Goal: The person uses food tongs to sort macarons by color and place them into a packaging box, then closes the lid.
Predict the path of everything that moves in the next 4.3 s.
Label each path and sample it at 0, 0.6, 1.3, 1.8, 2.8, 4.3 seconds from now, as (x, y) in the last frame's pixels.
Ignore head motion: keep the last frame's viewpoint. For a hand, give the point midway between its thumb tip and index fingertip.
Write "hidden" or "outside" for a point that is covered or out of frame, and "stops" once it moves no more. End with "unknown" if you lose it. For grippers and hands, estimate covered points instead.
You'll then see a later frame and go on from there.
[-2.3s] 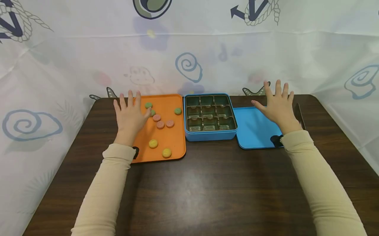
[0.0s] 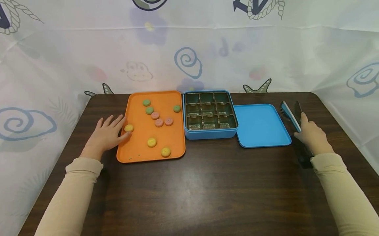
metal food tongs: (296, 119) (294, 111) (268, 95) (227, 104) (172, 139) (168, 143)
right hand: (295, 123) (296, 117) (270, 103) (232, 110) (179, 143) (172, 147)

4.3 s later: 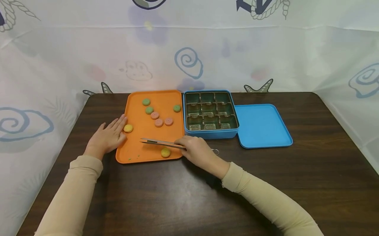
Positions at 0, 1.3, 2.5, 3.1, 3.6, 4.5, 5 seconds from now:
metal food tongs: (168, 144) (230, 102) (236, 101) (206, 115) (186, 140) (183, 150) (183, 149)
yellow macaron: (152, 142) hidden (221, 102) stops
right hand: (172, 148) (232, 107) (238, 105) (212, 119) (193, 143) (188, 152) (187, 151)

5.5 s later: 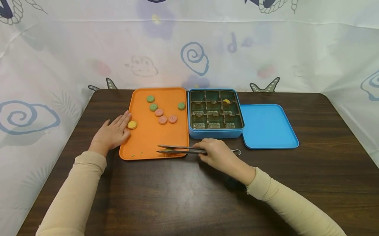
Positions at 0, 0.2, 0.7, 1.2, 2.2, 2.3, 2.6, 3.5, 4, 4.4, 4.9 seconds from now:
metal food tongs: (186, 150) (186, 151) (190, 143) (222, 115) (246, 113) (246, 112) (243, 108) (180, 116) (163, 123) (154, 126) (150, 125)
yellow macaron: (169, 149) (169, 151) hidden hidden (229, 112) stops
right hand: (191, 151) (191, 152) (198, 146) (228, 121) (251, 119) (250, 118) (245, 115) (187, 120) (169, 126) (161, 128) (155, 128)

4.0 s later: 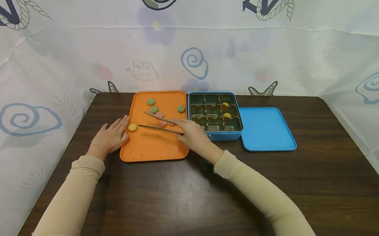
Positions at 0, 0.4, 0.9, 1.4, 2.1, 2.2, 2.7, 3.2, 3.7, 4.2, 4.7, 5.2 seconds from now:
metal food tongs: (163, 125) (155, 128) (151, 128) (149, 127) (154, 124) (157, 121) (177, 108) (219, 101) (246, 117) (254, 128) (253, 128) (243, 124)
yellow macaron: (133, 127) (133, 127) (133, 127) (132, 126) (139, 122) (141, 117) (158, 100) (197, 88) (221, 104) (228, 116) (229, 128) (229, 128)
right hand: (169, 128) (161, 130) (155, 130) (153, 132) (160, 128) (163, 126) (183, 114) (225, 109) (251, 123) (259, 134) (257, 134) (250, 131)

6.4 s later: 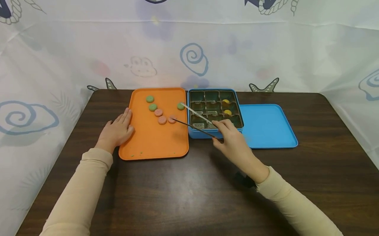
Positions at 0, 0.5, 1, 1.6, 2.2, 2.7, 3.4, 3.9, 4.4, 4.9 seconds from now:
metal food tongs: (199, 122) (178, 126) (173, 129) (171, 127) (168, 125) (168, 127) (170, 130) (174, 125) (199, 105) (225, 99)
right hand: (207, 131) (186, 133) (176, 136) (174, 135) (171, 132) (172, 134) (173, 137) (178, 131) (203, 113) (227, 107)

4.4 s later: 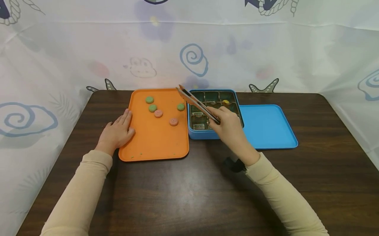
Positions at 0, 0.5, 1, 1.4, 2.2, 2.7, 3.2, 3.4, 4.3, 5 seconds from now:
metal food tongs: (200, 106) (225, 99) (226, 101) (225, 100) (204, 107) (190, 118) (182, 125) (181, 126) (179, 128) (176, 129)
right hand: (204, 114) (227, 108) (228, 108) (227, 107) (210, 114) (195, 124) (188, 131) (186, 133) (183, 135) (181, 136)

